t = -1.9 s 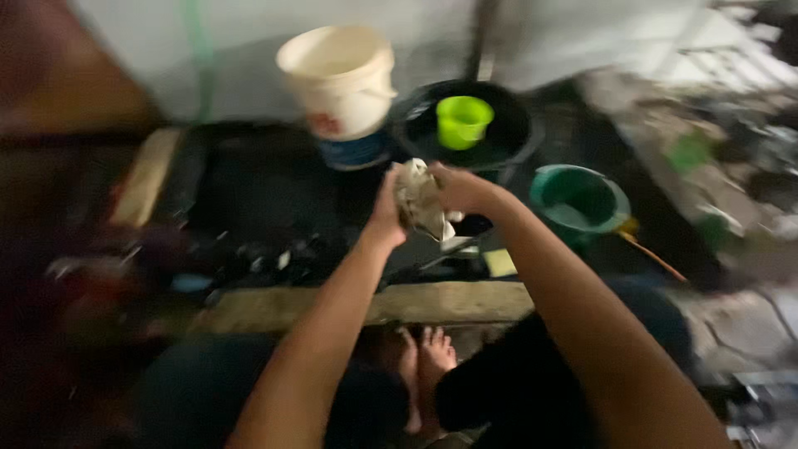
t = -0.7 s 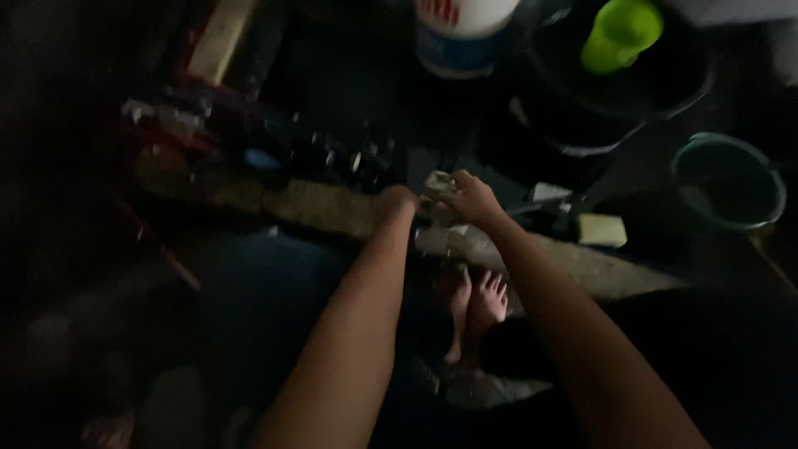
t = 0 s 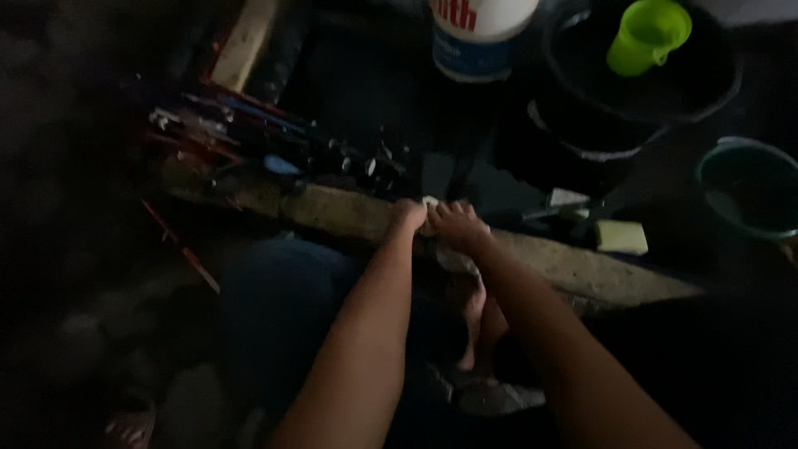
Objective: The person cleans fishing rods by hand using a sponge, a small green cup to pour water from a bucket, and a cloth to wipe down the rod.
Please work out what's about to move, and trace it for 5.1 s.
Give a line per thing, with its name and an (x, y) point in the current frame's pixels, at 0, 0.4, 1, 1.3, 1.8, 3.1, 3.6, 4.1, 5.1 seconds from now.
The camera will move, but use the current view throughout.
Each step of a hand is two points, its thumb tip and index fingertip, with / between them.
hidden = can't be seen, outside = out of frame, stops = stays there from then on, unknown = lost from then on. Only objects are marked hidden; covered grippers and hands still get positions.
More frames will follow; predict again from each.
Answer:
off-white wiping cloth: (443, 224) (451, 219) (463, 186) (460, 191) (473, 184) (445, 182) (472, 206) (467, 201) (464, 162)
black fishing rod with reel: (530, 216) (554, 210) (576, 208) (579, 200) (584, 199) (587, 187) (579, 164) (588, 165) (588, 162)
left hand: (424, 202)/(421, 216) (432, 194)/(445, 204) (416, 174)/(424, 179) (431, 177)/(438, 186) (437, 177)/(440, 180) (436, 159)/(456, 160) (462, 156)/(458, 154) (471, 159)/(468, 158) (457, 158)/(459, 154)
right hand: (439, 234)/(432, 211) (456, 216)/(445, 204) (473, 186)/(468, 179) (467, 187)/(472, 170) (477, 161)/(482, 171) (443, 184)/(450, 179) (479, 178)/(477, 189) (461, 218)/(450, 208) (472, 188)/(478, 157)

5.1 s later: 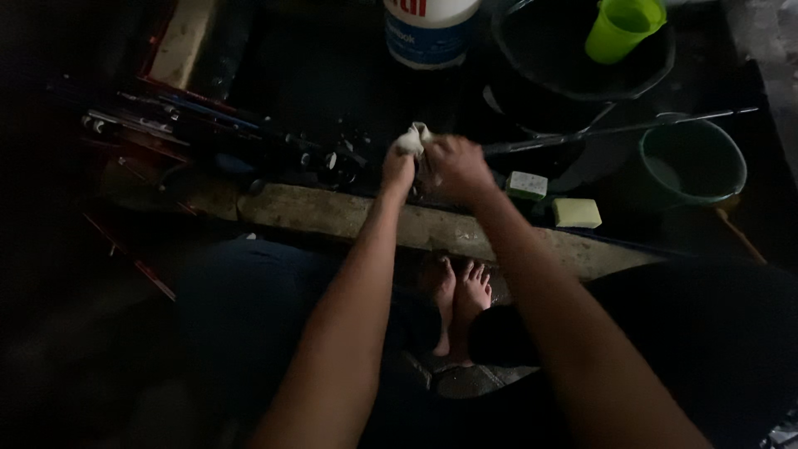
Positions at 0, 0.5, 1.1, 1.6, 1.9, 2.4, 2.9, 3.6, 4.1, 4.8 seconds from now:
off-white wiping cloth: (418, 150) (436, 140) (451, 171) (458, 164) (468, 161) (470, 165) (462, 189) (492, 140) (474, 193) (483, 173)
black fishing rod with reel: (536, 143) (538, 146) (534, 147) (535, 149) (526, 143) (524, 149) (524, 148) (522, 143) (530, 154) (523, 159)
left hand: (411, 146)/(413, 142) (405, 143)/(413, 151) (405, 143)/(412, 154) (413, 143)/(420, 154) (412, 130)/(419, 142) (398, 141)/(405, 155) (399, 137)/(407, 148) (400, 133)/(409, 148) (397, 142)/(403, 156) (383, 141)/(389, 151)
right hand: (427, 176)/(431, 144) (438, 145)/(450, 140) (440, 154)/(452, 154) (461, 116)/(472, 146) (456, 129)/(475, 136) (466, 123)/(479, 107) (465, 129)/(475, 151) (519, 64)/(515, 95) (466, 148)/(482, 158) (484, 136)/(503, 149)

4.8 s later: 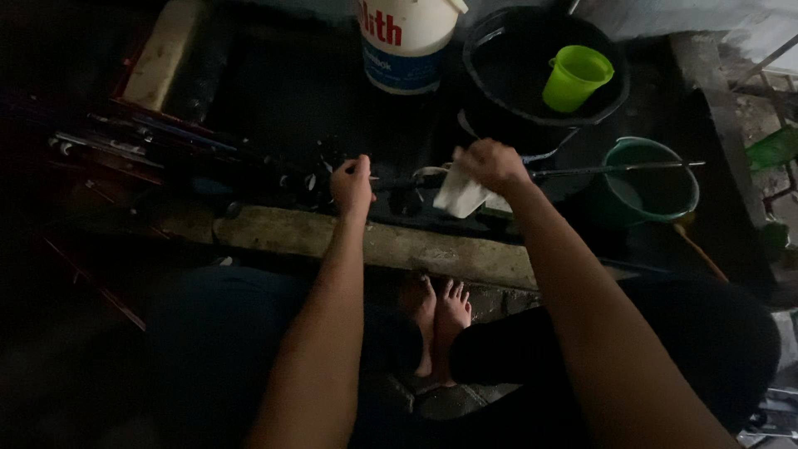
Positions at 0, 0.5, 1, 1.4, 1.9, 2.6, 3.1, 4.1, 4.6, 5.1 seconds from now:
off-white wiping cloth: (461, 191) (459, 212) (472, 203) (483, 206) (441, 180) (438, 206) (475, 178) (421, 213) (480, 186) (470, 205)
black fishing rod with reel: (499, 177) (525, 182) (514, 179) (501, 179) (467, 186) (489, 186) (466, 174) (497, 186) (449, 163) (486, 182)
left hand: (365, 161)/(371, 171) (390, 158)/(369, 145) (420, 194)/(396, 175) (399, 164)/(383, 195) (398, 170)/(388, 200) (406, 169)/(390, 201) (382, 167)/(367, 196) (407, 159)/(395, 191) (365, 157)/(353, 183) (447, 184)/(427, 185)
right hand: (462, 156)/(479, 168) (452, 189)/(458, 189) (478, 192)/(471, 178) (485, 185)/(481, 179) (449, 176)/(458, 164) (444, 196)/(438, 187) (487, 178)/(483, 152) (417, 183)/(417, 177) (504, 164)/(501, 158) (455, 189)/(457, 182)

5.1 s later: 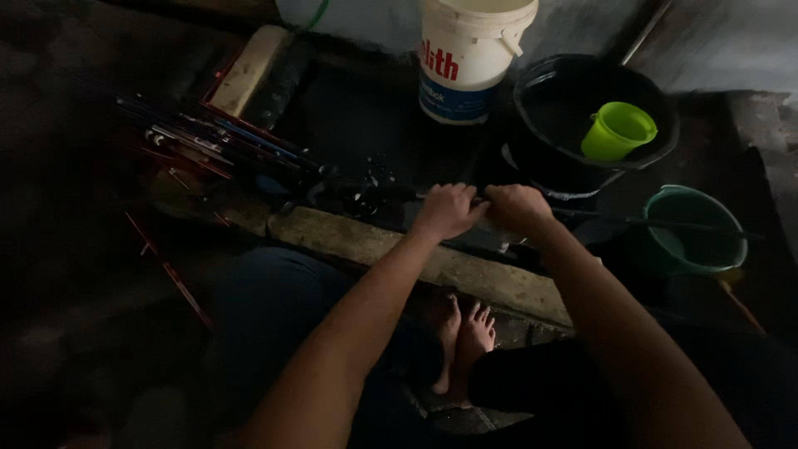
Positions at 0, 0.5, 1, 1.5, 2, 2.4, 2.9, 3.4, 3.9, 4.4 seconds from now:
off-white wiping cloth: (505, 228) (522, 235) (525, 241) (520, 240) (472, 240) (482, 234) (474, 228) (475, 224) (517, 200) (481, 220)
black fishing rod with reel: (524, 207) (490, 212) (488, 216) (483, 213) (489, 224) (483, 228) (470, 215) (474, 213) (464, 200) (464, 206)
left hand: (486, 204)/(467, 203) (462, 206)/(440, 216) (445, 204)/(431, 228) (464, 212)/(456, 216) (463, 221)/(469, 201) (475, 217)/(474, 209) (453, 220)/(452, 206) (455, 219)/(458, 201) (452, 207)/(447, 197) (453, 212)/(455, 199)
right hand: (492, 211)/(495, 205) (508, 217)/(510, 210) (515, 221)/(519, 225) (508, 216)/(515, 218) (472, 219)/(473, 209) (494, 192)/(501, 175) (465, 214)/(482, 214) (486, 224)/(479, 212) (520, 203)/(523, 188) (489, 216)/(484, 208)

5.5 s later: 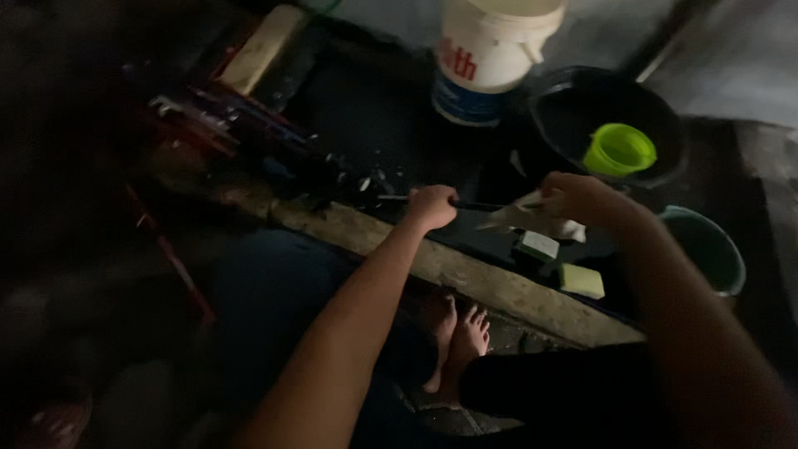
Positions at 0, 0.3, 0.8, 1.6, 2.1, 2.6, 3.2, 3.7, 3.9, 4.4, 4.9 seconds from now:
off-white wiping cloth: (531, 216) (539, 218) (537, 183) (532, 205) (506, 221) (533, 226) (558, 229) (557, 232) (598, 236) (550, 213) (634, 206)
black fishing rod with reel: (464, 205) (468, 205) (470, 199) (470, 202) (460, 205) (464, 210) (461, 204) (465, 215) (463, 217) (466, 214) (466, 227)
left hand: (453, 206)/(458, 203) (452, 205)/(461, 205) (455, 201)/(460, 199) (454, 203)/(456, 204) (490, 216)/(494, 199) (513, 225)/(509, 202) (515, 220)/(501, 211) (548, 235)/(539, 215) (546, 238)/(531, 223) (561, 226)/(543, 225) (551, 235)/(543, 227)
right hand: (548, 208)/(543, 190) (559, 226)/(549, 207) (558, 188)/(558, 178) (534, 228)/(534, 187) (519, 219)/(523, 198) (548, 234)/(549, 214) (584, 239)/(586, 223) (588, 243)/(584, 233) (603, 237)/(601, 238) (565, 238)/(569, 221) (644, 224)/(656, 213)

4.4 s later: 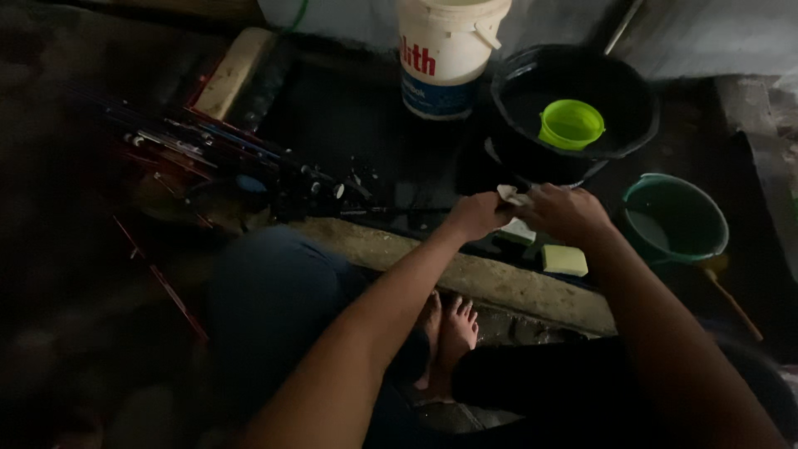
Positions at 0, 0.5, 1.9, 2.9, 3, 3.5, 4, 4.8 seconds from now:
off-white wiping cloth: (515, 201) (598, 183) (570, 219) (597, 192) (583, 215) (579, 221) (596, 183) (530, 234)
black fishing rod with reel: (429, 212) (433, 225) (427, 218) (426, 227) (426, 228) (419, 220) (418, 222) (419, 228)
left hand: (520, 213)/(507, 214) (515, 222)/(509, 216) (513, 223)/(513, 215) (509, 227)/(508, 216) stops
right hand: (532, 224)/(534, 206) (609, 200)/(620, 187) (581, 210)/(585, 217) (621, 173)/(617, 180) (617, 199)/(607, 204) (613, 210)/(617, 208) (605, 173)/(616, 175) (531, 232)/(527, 215)

